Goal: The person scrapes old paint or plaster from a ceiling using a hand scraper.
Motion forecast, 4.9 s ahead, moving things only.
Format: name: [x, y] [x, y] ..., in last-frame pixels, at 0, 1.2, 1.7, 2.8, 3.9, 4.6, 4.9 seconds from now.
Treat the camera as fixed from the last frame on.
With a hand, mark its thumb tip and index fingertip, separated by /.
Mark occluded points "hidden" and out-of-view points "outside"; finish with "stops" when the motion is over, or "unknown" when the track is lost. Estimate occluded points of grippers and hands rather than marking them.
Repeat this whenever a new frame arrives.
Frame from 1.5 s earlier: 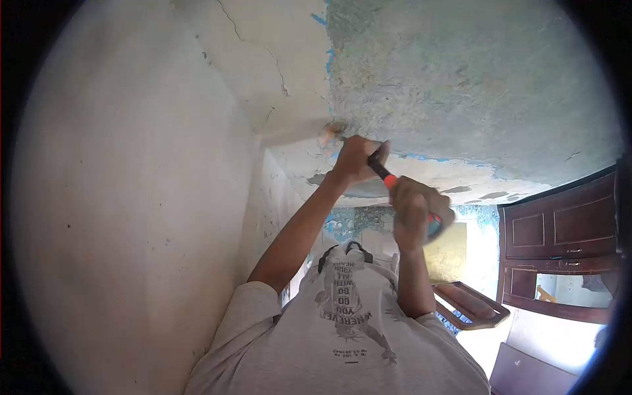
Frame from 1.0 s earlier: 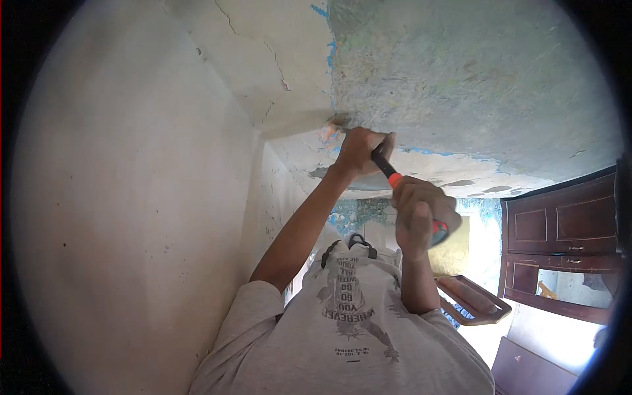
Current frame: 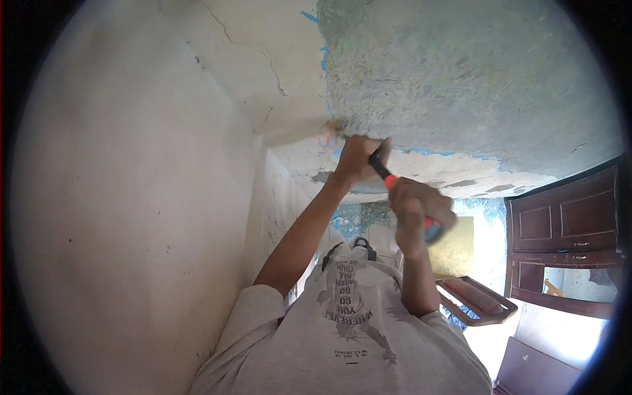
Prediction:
right hand: [414, 193]/[409, 217] [411, 199]/[411, 218] [416, 200]/[411, 221] [409, 213]/[412, 232] [421, 208]/[418, 227] [408, 201]/[407, 220] [416, 203]/[412, 223]

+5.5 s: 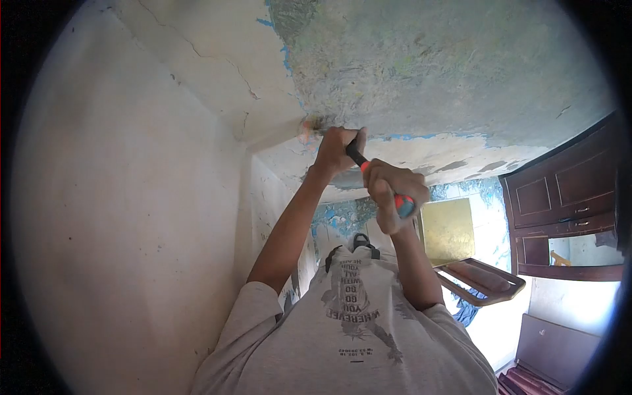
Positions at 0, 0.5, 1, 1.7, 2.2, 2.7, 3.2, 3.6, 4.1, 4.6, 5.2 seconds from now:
right hand: [384, 176]/[383, 198] [377, 175]/[380, 197] [388, 188]/[386, 208] [374, 187]/[380, 207] [387, 174]/[386, 196] [382, 175]/[382, 195] [392, 169]/[390, 192] [390, 172]/[390, 193] [382, 169]/[384, 191] [390, 165]/[389, 189] [382, 165]/[384, 186]

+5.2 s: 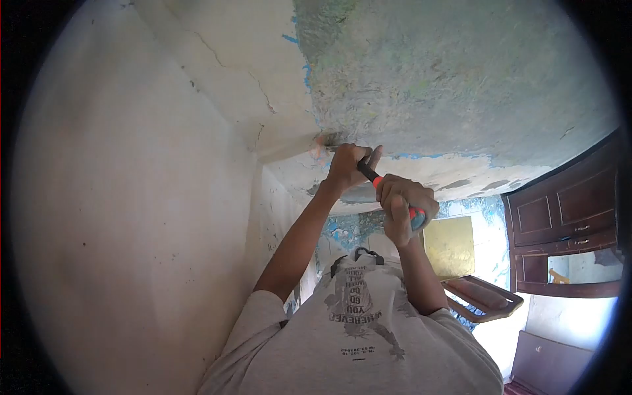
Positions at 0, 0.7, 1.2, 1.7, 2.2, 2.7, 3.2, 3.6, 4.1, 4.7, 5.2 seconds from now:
long scraper with black and orange handle: [367, 172] [382, 187] [362, 192] [361, 191] [351, 193] [350, 189] [349, 186] [350, 189] [351, 187] [352, 187] [356, 188]
left hand: [380, 148]/[361, 164] [379, 173]/[367, 177] [349, 184]/[337, 178] [360, 165]/[366, 172] [341, 156]/[352, 171] [336, 154]/[348, 171] [333, 152]/[348, 169] [335, 154]/[349, 170] [334, 154]/[350, 169] [335, 153]/[350, 169] [336, 153]/[355, 168]
right hand: [397, 189]/[396, 208] [420, 218]/[412, 204] [385, 228]/[382, 210] [363, 210]/[360, 222] [348, 207]/[346, 226] [344, 204]/[347, 217] [345, 202]/[348, 213] [345, 201]/[349, 211] [346, 202]/[350, 215] [348, 202]/[352, 215] [355, 202]/[361, 215]

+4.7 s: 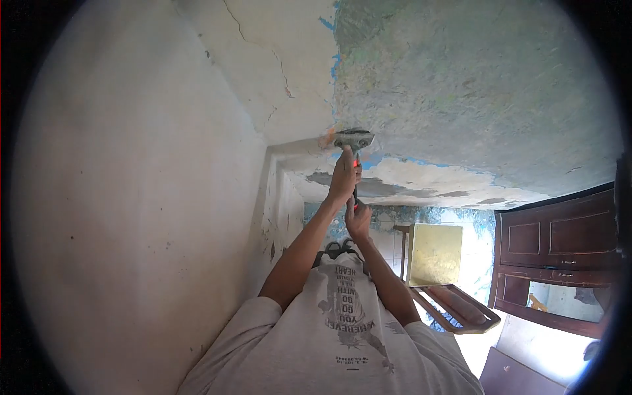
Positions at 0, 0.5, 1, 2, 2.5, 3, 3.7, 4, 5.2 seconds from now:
long scraper with black and orange handle: [355, 184] [360, 185] [379, 197] [381, 196] [382, 196] [382, 194] [389, 195] [386, 195] [390, 189]
left hand: [345, 148]/[358, 166] [346, 148]/[362, 166] [356, 157]/[372, 168] [352, 155]/[366, 166] [350, 155]/[365, 166] [350, 152]/[363, 163] [354, 155]/[369, 164] [351, 153]/[367, 165] [350, 150]/[368, 160]
right hand: [349, 197]/[351, 211] [357, 199]/[360, 212] [387, 234]/[389, 220] [400, 227]/[396, 205] [399, 225]/[395, 205] [401, 222]/[396, 202] [406, 220]/[400, 200] [403, 220]/[398, 199] [412, 230]/[409, 197]

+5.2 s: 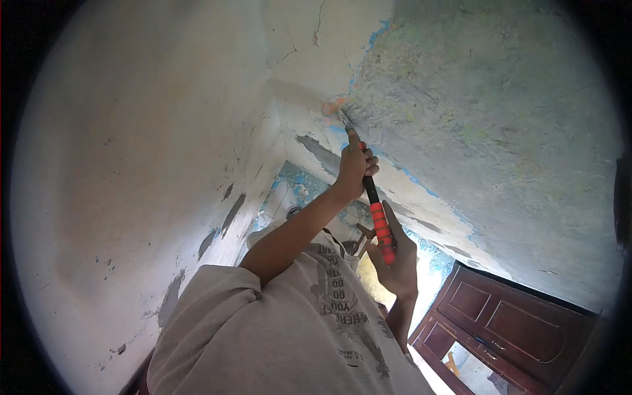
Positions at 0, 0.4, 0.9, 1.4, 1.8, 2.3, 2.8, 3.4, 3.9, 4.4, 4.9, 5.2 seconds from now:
long scraper with black and orange handle: [370, 188] [393, 172] [380, 173] [365, 167] [362, 168] [357, 172] [358, 173] [357, 173] [358, 169] [359, 173] [361, 175] [361, 197]
left hand: [351, 129]/[363, 148] [377, 143]/[378, 159] [394, 144]/[381, 156] [381, 133]/[367, 149] [381, 133]/[368, 149] [381, 137]/[367, 154] [379, 137]/[365, 153] [381, 139]/[365, 154] [380, 137]/[365, 151] [382, 138]/[367, 153] [377, 148]/[363, 158] [371, 172]/[359, 176]
right hand: [371, 241]/[385, 206] [455, 226]/[425, 238] [420, 213]/[396, 230] [386, 201]/[366, 221] [359, 208]/[347, 225] [355, 211]/[342, 228] [369, 212]/[350, 224] [365, 209]/[346, 225] [366, 205]/[349, 222] [366, 207]/[349, 223] [371, 211]/[360, 221] [381, 268]/[365, 236]

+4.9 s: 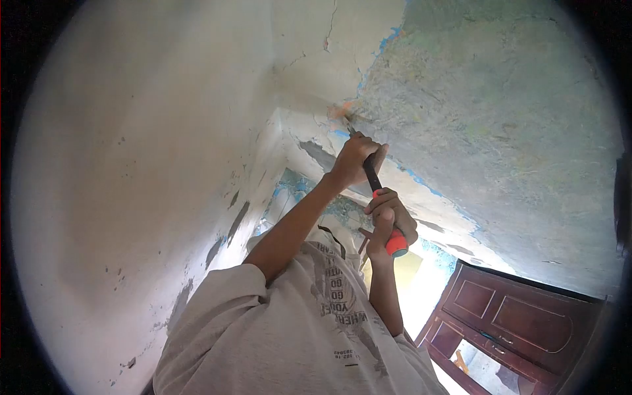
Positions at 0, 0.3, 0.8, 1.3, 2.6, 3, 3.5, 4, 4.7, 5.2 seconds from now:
long scraper with black and orange handle: [372, 176] [372, 197] [364, 217] [372, 202] [349, 161] stops
left hand: [385, 149]/[371, 160] [378, 174]/[367, 178] [355, 202]/[361, 192] [361, 157]/[365, 159] [363, 122]/[362, 145] [360, 125]/[359, 148] [361, 127]/[357, 148] [361, 123]/[358, 145] stops
right hand: [388, 208]/[376, 219] [400, 263]/[380, 235] [383, 256]/[382, 230] [371, 249]/[372, 226] [346, 166]/[339, 177] [341, 167]/[333, 183] [340, 167]/[329, 183] [342, 164]/[333, 176] stops

